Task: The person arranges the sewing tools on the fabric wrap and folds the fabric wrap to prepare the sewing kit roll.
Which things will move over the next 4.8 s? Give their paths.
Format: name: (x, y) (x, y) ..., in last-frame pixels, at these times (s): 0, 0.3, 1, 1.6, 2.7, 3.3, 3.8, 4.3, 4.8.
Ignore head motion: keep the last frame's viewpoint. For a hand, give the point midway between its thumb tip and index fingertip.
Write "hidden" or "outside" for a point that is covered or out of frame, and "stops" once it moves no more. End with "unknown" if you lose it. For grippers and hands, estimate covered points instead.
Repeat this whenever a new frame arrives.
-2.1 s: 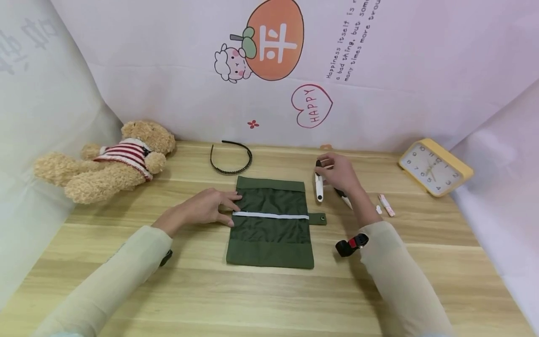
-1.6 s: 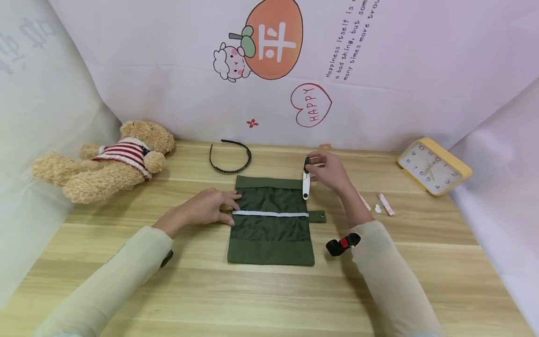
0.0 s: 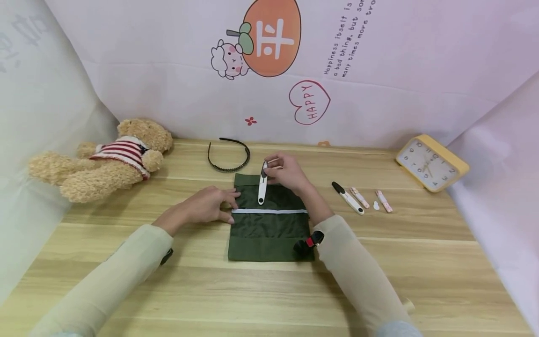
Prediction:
white thread snips with black cap: (263, 184) (256, 187) (250, 184) (246, 190) (242, 202) (242, 210) stops
left hand: (241, 218) (242, 218) (242, 218) (242, 218) (242, 218) (242, 217) (242, 214) (245, 204) (254, 208)
right hand: (269, 166) (263, 169) (260, 166) (252, 174) (249, 187) (248, 195) (254, 190) (280, 182) (306, 180)

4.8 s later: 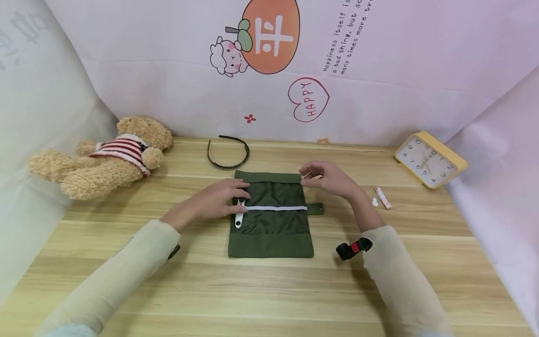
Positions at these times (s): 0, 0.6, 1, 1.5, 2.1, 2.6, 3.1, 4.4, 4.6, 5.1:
white thread snips with black cap: (347, 195) (347, 195) (347, 195) (347, 195) (346, 194) (346, 192) (350, 185) (312, 174) (306, 173) (287, 174)
left hand: (254, 205) (255, 206) (254, 207) (254, 209) (254, 211) (254, 211) (254, 211) (254, 212) (254, 211) (264, 209)
right hand: (305, 178) (330, 178) (343, 177) (356, 178) (345, 185) (344, 187) (348, 174) (317, 159) (311, 159) (292, 158)

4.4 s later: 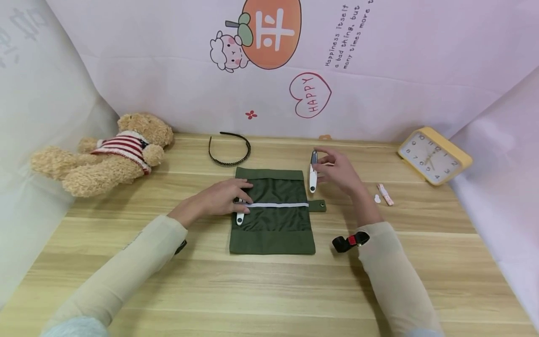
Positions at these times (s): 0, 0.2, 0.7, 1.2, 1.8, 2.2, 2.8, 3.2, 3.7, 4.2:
white thread snips with black cap: (313, 171) (307, 170) (288, 171) (276, 179) (271, 184) (272, 185) (272, 189) (272, 197) (273, 205) (273, 209)
left hand: (256, 209) (256, 208) (266, 206) (270, 207) (270, 207) stops
right hand: (319, 156) (312, 156) (293, 155) (280, 164) (276, 169) (276, 170) (276, 175) (275, 183) (276, 192) (282, 183)

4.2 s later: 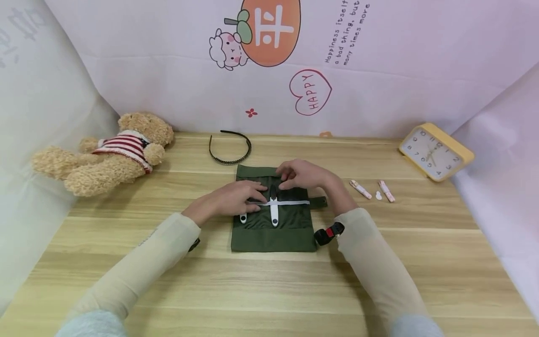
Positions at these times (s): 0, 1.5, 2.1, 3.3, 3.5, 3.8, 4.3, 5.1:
small pink and white sewing tool: (361, 189) (361, 189) (361, 190) (343, 179) (336, 178) (325, 179) (306, 182) (288, 188)
left hand: (268, 206) (283, 204) (286, 208) stops
right hand: (282, 181) (354, 178) (356, 181) (344, 169) (337, 168) (326, 170) (308, 174) (292, 179)

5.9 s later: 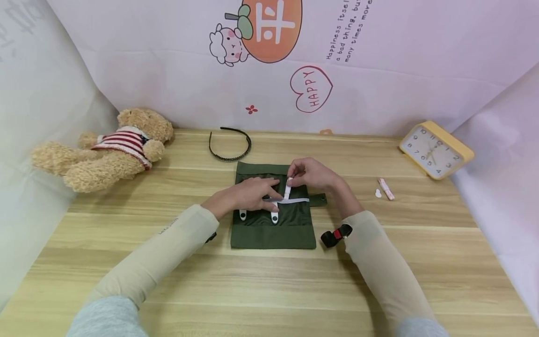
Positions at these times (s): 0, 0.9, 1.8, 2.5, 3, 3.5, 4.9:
small pink and white sewing tool: (288, 190) (286, 196) (285, 199) (285, 203) stops
left hand: (286, 205) (285, 205) (285, 205) (286, 203) (294, 197) stops
right hand: (294, 180) (290, 188) (290, 191) (293, 188) (325, 180) (356, 180) (379, 189)

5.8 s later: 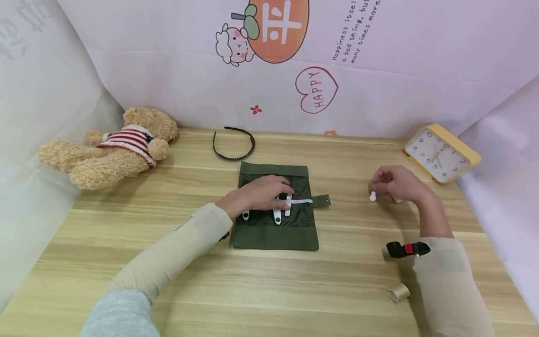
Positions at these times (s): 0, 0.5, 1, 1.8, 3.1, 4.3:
small white needle threader: (373, 196) (352, 186) (327, 182) (307, 187) (297, 197) (297, 203)
right hand: (377, 187) (360, 175) (336, 173) (314, 177) (305, 188) (317, 175)

